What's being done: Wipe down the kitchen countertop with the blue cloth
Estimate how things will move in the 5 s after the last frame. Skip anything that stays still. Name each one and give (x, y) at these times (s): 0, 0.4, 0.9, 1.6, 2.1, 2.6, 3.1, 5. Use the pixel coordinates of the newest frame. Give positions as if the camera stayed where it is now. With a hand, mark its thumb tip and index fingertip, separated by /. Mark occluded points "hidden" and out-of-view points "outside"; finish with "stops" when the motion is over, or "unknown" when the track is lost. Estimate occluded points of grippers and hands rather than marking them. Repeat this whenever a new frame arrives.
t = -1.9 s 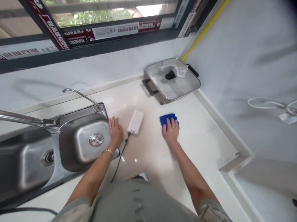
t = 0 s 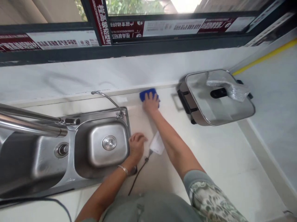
blue cloth: (148, 96) (145, 110) (115, 103) (151, 109) (121, 102) (140, 113) (135, 105) (125, 146)
right hand: (143, 102)/(145, 94) (146, 114)/(143, 109) (116, 107)/(111, 103) (152, 112)/(149, 106) (124, 106)/(119, 102) (143, 117)/(138, 114) (136, 110)/(133, 104) (128, 149)/(126, 138)

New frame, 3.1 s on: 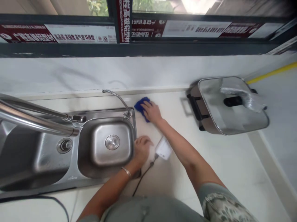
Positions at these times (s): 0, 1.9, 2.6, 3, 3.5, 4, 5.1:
blue cloth: (143, 106) (132, 148) (105, 105) (111, 103) (136, 100) (91, 103) (138, 99)
right hand: (144, 111)/(141, 105) (135, 151)/(133, 140) (193, 188)/(189, 178) (191, 180)/(190, 174) (192, 182)/(192, 177) stops

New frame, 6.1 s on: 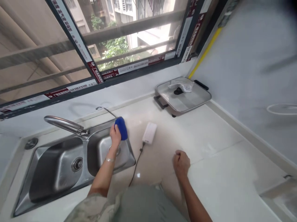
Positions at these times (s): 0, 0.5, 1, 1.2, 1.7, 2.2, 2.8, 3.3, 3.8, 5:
blue cloth: (119, 121) (133, 121) (124, 110) (131, 112) (156, 109) (151, 100) (167, 118) (185, 147) (194, 180) outside
right hand: (179, 156)/(176, 153) (179, 156)/(177, 153) (180, 156)/(177, 153) (179, 156)/(177, 153) (179, 155)/(176, 152) (180, 155)/(176, 151) (179, 155)/(176, 152) (190, 163)/(185, 162) unknown

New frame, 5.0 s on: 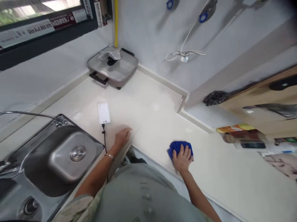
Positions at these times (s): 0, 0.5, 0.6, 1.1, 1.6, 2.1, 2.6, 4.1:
blue cloth: (180, 150) (168, 119) (164, 113) (146, 121) (187, 158) (213, 154) (171, 121) (171, 105)
right hand: (177, 154)/(184, 147) (163, 119)/(169, 114) (159, 114)/(165, 109) (143, 125)/(143, 117) (184, 163)/(186, 154) (210, 148)/(218, 151) (167, 124)/(172, 118) (165, 108)/(169, 101)

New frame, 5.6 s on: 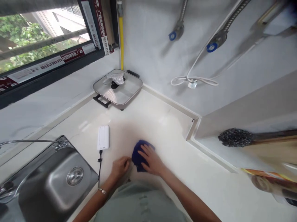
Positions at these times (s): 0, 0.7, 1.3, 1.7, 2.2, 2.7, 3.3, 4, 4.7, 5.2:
blue cloth: (142, 155) (131, 117) (152, 102) (171, 114) (171, 149) (174, 175) (176, 180) (195, 126) (201, 120) (198, 123)
left hand: (127, 161)/(131, 161) (126, 162)/(131, 161) (126, 162)/(130, 160) (127, 159)/(130, 158) (127, 158)/(130, 156) (161, 164)/(162, 160) (182, 172)/(180, 163) (198, 124)/(194, 120) (202, 119)/(202, 115) (199, 121)/(202, 118)
right hand: (143, 163)/(138, 151) (129, 121)/(128, 114) (150, 104)/(152, 98) (167, 116)/(172, 111) (166, 152)/(171, 144) (173, 179)/(176, 169) (202, 203)/(194, 195) (194, 198)/(191, 192) stops

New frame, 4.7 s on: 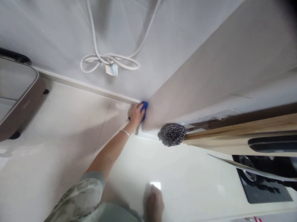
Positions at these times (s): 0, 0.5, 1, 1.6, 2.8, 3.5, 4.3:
blue cloth: (143, 111) (141, 116) (138, 137) (141, 116) (290, 35) (142, 117) (237, 55)
left hand: (143, 110)/(143, 105) (142, 113)/(143, 108) (139, 134)/(141, 128) (143, 112)/(144, 108) outside (142, 115)/(143, 109) (266, 36)/(269, 13)

